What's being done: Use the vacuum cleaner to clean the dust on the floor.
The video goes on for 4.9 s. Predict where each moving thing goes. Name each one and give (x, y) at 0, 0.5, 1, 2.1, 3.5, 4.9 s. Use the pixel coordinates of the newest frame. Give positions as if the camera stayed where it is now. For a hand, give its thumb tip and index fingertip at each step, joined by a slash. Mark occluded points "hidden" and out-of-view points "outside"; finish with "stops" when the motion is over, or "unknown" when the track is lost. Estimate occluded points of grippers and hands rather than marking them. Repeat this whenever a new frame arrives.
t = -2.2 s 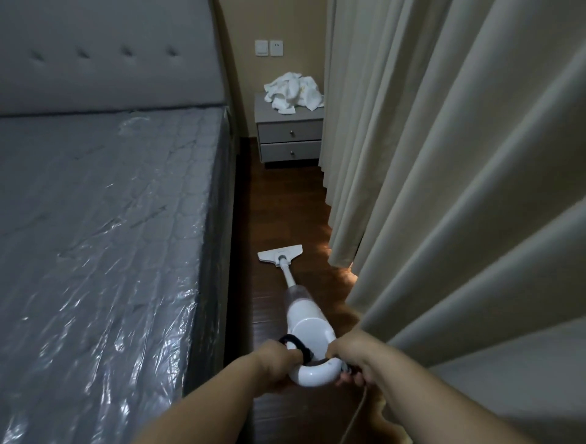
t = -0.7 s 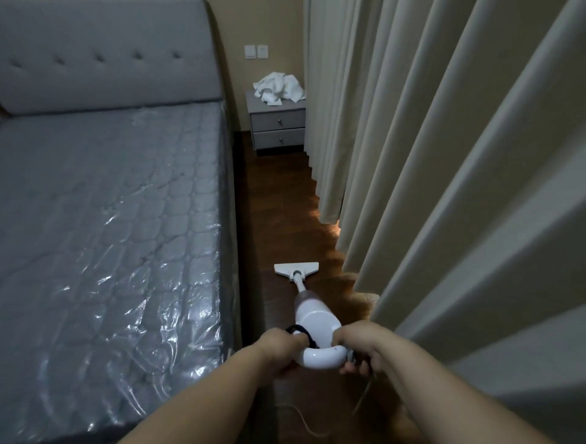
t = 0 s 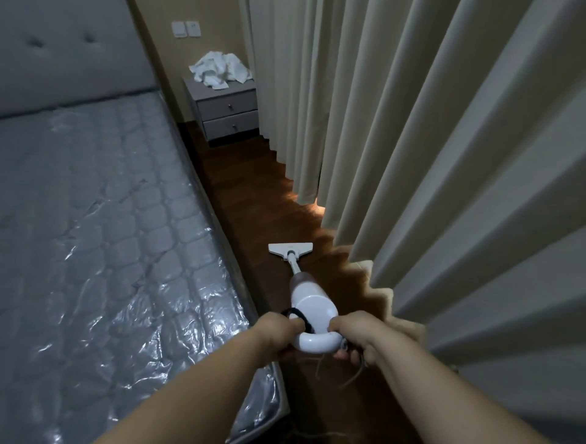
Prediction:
white stick vacuum cleaner: (309, 296) (367, 384) outside (320, 291) (319, 261) outside
grey power cord with plug: (346, 383) outside outside (331, 394) (315, 323) outside
left hand: (301, 325)/(299, 331) (352, 416)/(345, 419) outside (306, 313)/(302, 322) (313, 291)/(312, 294) outside
right hand: (333, 332)/(331, 341) outside outside (332, 324)/(334, 329) (338, 291)/(337, 300) outside

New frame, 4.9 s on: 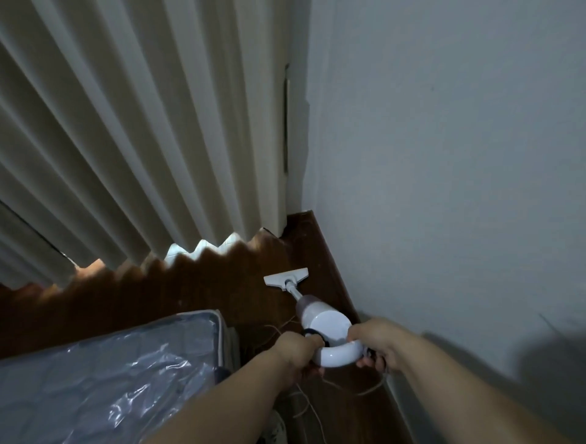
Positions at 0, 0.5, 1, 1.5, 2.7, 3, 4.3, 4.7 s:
white stick vacuum cleaner: (319, 317) (321, 283) (300, 219) (301, 217) (310, 239) (338, 295) (303, 246) (296, 254)
grey power cord with plug: (307, 398) (308, 376) (287, 299) (286, 308) (296, 332) (317, 378) (299, 347) (295, 347)
left hand: (321, 340)/(318, 345) (317, 300)/(317, 306) (296, 233)/(296, 241) (299, 232)/(300, 239) (309, 256)/(308, 261) (342, 322)/(342, 326) (300, 268)/(298, 274) (293, 277)/(293, 281)
right hand: (352, 339)/(353, 348) (344, 301)/(347, 306) (318, 230)/(322, 237) (322, 230)/(325, 238) (332, 256)/(334, 264) (374, 317)/(375, 325) (323, 263)/(326, 268) (313, 272)/(316, 281)

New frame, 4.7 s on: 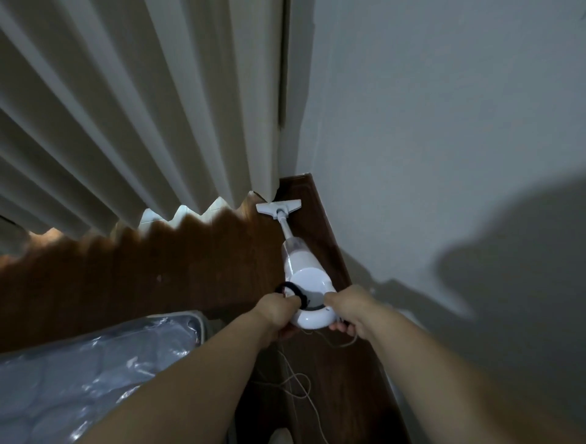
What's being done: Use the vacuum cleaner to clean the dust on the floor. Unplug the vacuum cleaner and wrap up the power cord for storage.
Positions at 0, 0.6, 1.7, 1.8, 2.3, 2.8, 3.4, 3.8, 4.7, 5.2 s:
white stick vacuum cleaner: (302, 266) outside outside outside outside outside outside outside hidden hidden
grey power cord with plug: (297, 383) outside outside outside outside outside outside outside outside outside
left hand: (298, 300)/(297, 302) outside outside outside outside/(373, 416) outside/(367, 405) outside outside unknown
right hand: (326, 297)/(328, 306) outside outside outside/(525, 425) outside/(538, 440) outside outside outside unknown

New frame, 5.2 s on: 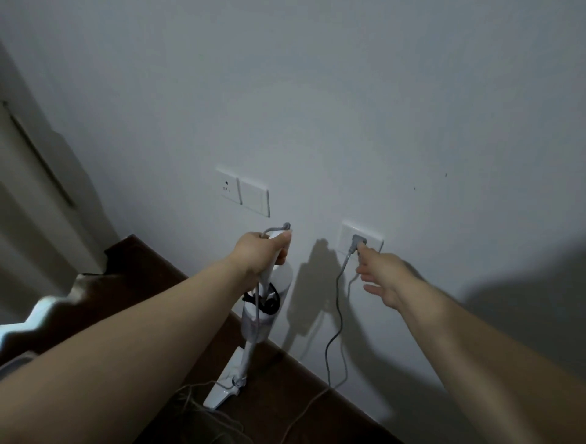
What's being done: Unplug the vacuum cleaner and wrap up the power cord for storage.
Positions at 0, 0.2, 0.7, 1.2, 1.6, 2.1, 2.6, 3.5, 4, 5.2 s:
white stick vacuum cleaner: (261, 309) (263, 308) (252, 299) (235, 299) (176, 278) (93, 228) (75, 195) (41, 147) (55, 140) (60, 141)
grey power cord with plug: (328, 380) (327, 361) (290, 349) (283, 342) (212, 322) (102, 251) (88, 199) (39, 143) (54, 128) (34, 134)
left hand: (288, 233)/(284, 245) (286, 232)/(283, 243) (273, 217)/(271, 230) (243, 218)/(245, 230) (145, 194)/(151, 212) (33, 149)/(43, 162) (27, 125)/(34, 135) (7, 94)/(13, 98) (33, 89)/(37, 91) (48, 138)/(54, 138)
right hand: (357, 244)/(355, 261) (352, 239)/(342, 241) (345, 247)/(341, 244) (275, 232)/(277, 235) (190, 220)/(191, 220) (79, 173)/(79, 172) (58, 138)/(55, 138) (23, 105)/(23, 101) (46, 101)/(45, 96) (38, 95)/(28, 93)

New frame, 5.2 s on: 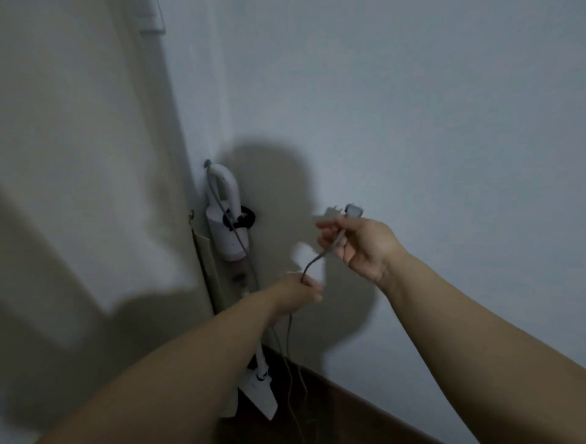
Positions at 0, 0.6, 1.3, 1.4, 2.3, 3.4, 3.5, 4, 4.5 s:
grey power cord with plug: (298, 298) outside outside outside outside outside outside outside outside
left hand: (315, 297)/(319, 290) (418, 406)/(422, 414) outside outside outside outside outside outside outside
right hand: (333, 221)/(325, 225) outside outside outside outside outside outside outside outside

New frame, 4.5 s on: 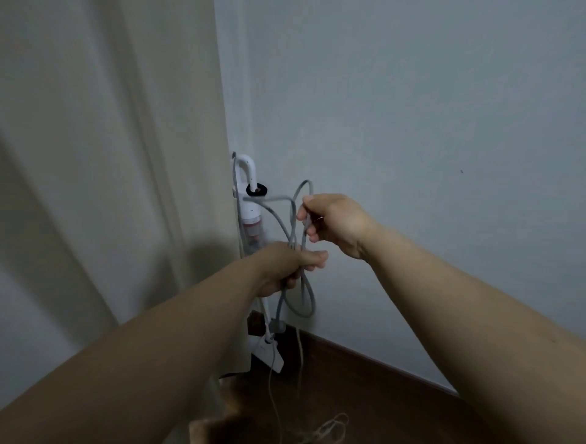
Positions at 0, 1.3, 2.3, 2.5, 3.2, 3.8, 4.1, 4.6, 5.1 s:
grey power cord with plug: (295, 255) (269, 264) (275, 267) (261, 269) (215, 260) (231, 264) (276, 273) (266, 278) (245, 274)
left hand: (322, 259)/(322, 266) (288, 243)/(288, 263) (303, 256)/(299, 269) (278, 246)/(280, 276) (217, 223)/(221, 251) (241, 233)/(242, 258) (309, 275)/(300, 269) (290, 270)/(290, 282) (279, 272)/(271, 266)
right hand: (304, 199)/(299, 219) (301, 272)/(306, 282) (293, 199)/(284, 203) (304, 215)/(294, 215) (260, 334)/(252, 318) (329, 264)/(323, 266) (294, 248)/(291, 255) (306, 249)/(302, 257) (259, 258)/(243, 258)

